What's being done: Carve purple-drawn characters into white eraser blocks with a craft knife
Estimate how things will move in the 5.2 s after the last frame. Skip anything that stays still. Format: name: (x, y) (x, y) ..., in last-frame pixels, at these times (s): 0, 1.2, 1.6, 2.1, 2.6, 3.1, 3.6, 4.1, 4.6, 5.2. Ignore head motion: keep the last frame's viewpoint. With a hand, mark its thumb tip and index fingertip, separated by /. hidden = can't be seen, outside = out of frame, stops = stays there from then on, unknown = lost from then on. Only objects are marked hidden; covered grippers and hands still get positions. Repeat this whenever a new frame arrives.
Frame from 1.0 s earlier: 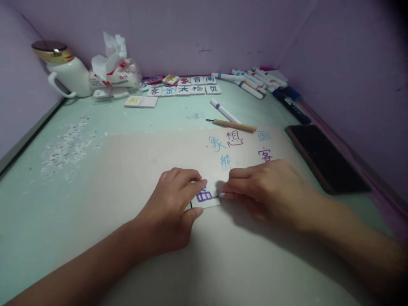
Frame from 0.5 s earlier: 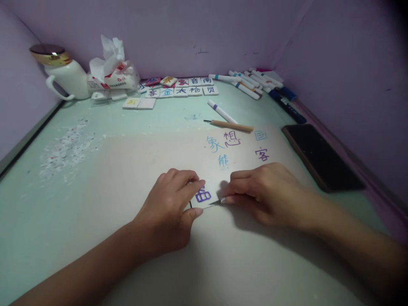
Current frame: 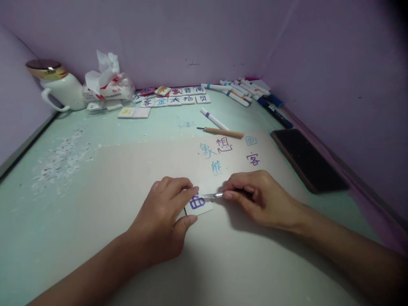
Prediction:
silver craft knife: (229, 195) (223, 200) (223, 205) (224, 202) (224, 199) (224, 199) (226, 203) (227, 207) (237, 188) (238, 180)
left hand: (190, 211)/(199, 191) (193, 212)/(193, 188) (193, 212)/(193, 188) (194, 212)/(193, 188) (194, 212)/(193, 189) (194, 212)/(193, 189) (194, 212)/(193, 189) (196, 214)/(193, 190) (178, 202)/(198, 196) (166, 195)/(190, 187)
right hand: (225, 194)/(222, 199) (226, 200)/(219, 203) (230, 204)/(220, 207) (229, 202)/(221, 205) (229, 199)/(222, 203) (229, 198)/(223, 202) (232, 204)/(225, 209) (231, 208)/(224, 212) (235, 186)/(228, 191) (234, 176)/(229, 181)

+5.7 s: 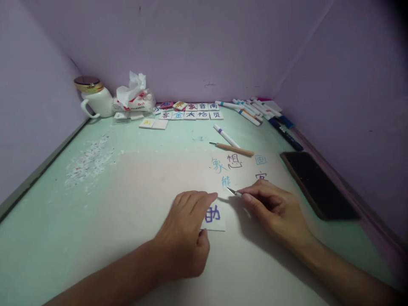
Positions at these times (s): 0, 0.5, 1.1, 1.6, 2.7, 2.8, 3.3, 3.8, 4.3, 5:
silver craft knife: (246, 197) (247, 196) (243, 197) (233, 203) (234, 207) (234, 207) (234, 207) (237, 209) (241, 209) (236, 210)
left hand: (202, 231)/(221, 197) (206, 227)/(210, 200) (209, 228)/(208, 202) (205, 224)/(210, 200) (200, 226)/(219, 201) (199, 226)/(218, 201) (207, 225)/(218, 202) (212, 223)/(218, 202) stops
right hand: (244, 193)/(240, 197) (244, 193)/(237, 195) (244, 197)/(236, 196) (244, 204)/(229, 202) (246, 202)/(233, 206) (245, 202)/(233, 206) (246, 202)/(232, 208) (248, 206)/(229, 210) (244, 205)/(233, 209) (242, 208)/(227, 209)

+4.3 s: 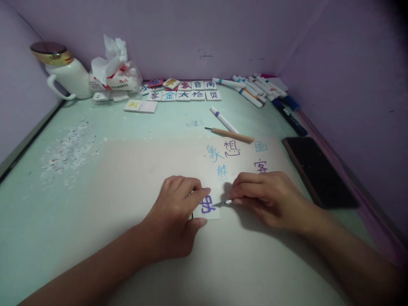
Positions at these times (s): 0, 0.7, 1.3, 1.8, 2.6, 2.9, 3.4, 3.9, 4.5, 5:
white eraser block with purple character: (206, 204) (206, 204) (206, 204) (204, 199) (194, 196) (194, 190) (179, 206) (172, 181) (191, 201) (194, 202)
silver craft knife: (236, 201) (230, 201) (230, 200) (245, 181) (244, 177) (245, 178) (247, 171) (249, 171) (247, 172) (231, 202)
left hand: (205, 217)/(211, 195) (206, 216)/(212, 195) (203, 217)/(212, 194) (191, 207)/(203, 195) (167, 194)/(170, 170) (198, 200)/(193, 174) (160, 185)/(162, 169) (170, 196)/(162, 173) (185, 211)/(182, 183) (194, 224)/(187, 195)
right hand: (240, 197)/(227, 201) (237, 199)/(221, 200) (235, 197)/(222, 199) (245, 181)/(237, 181) (246, 178)/(236, 177) (246, 178)/(235, 177) (246, 174)/(236, 173) (246, 170)/(238, 170) (248, 171)/(240, 171) (239, 203)/(230, 203)

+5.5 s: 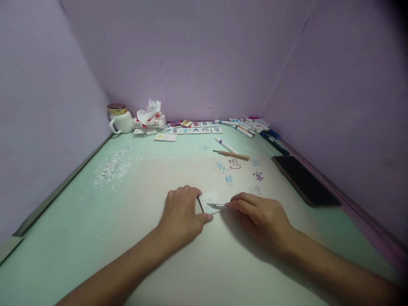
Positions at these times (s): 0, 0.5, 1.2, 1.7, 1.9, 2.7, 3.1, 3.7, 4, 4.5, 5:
white eraser block with purple character: (210, 202) (211, 203) (210, 203) (211, 204) (211, 204) (211, 204) (211, 204) (213, 203) (213, 201) (216, 193) (213, 192)
silver craft knife: (226, 207) (229, 192) (236, 189) (235, 186) (228, 199) (238, 186) (245, 176) (245, 173) (252, 173) stops
left hand: (209, 214)/(202, 201) (207, 214)/(201, 204) (207, 214)/(200, 206) (207, 215)/(200, 206) (208, 215)/(200, 206) (207, 215)/(199, 207) (204, 213)/(201, 203) (204, 211)/(203, 193) (204, 211)/(203, 195) (211, 210)/(208, 207) (209, 200)/(204, 186)
right hand: (241, 207)/(229, 209) (242, 194)/(232, 196) (244, 193)/(235, 192) (244, 188)/(235, 190) (242, 199)/(230, 198) (247, 190)/(238, 188) (250, 178)/(242, 177) (247, 175)/(240, 173) (227, 202)/(228, 183) (220, 168)/(208, 166) (217, 208)/(210, 180)

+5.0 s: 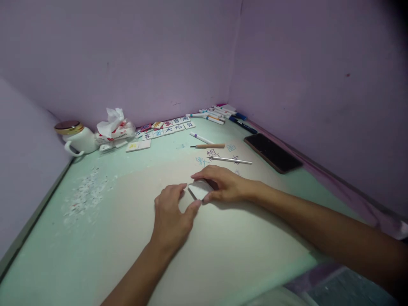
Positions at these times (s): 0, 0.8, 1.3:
white eraser block with purple character: (199, 190) (214, 178) (204, 193)
left hand: (196, 200)/(189, 186) (171, 185)/(177, 183) (193, 199)/(198, 206)
right hand: (205, 205)/(192, 179) (219, 166)/(203, 175) (198, 203)/(203, 182)

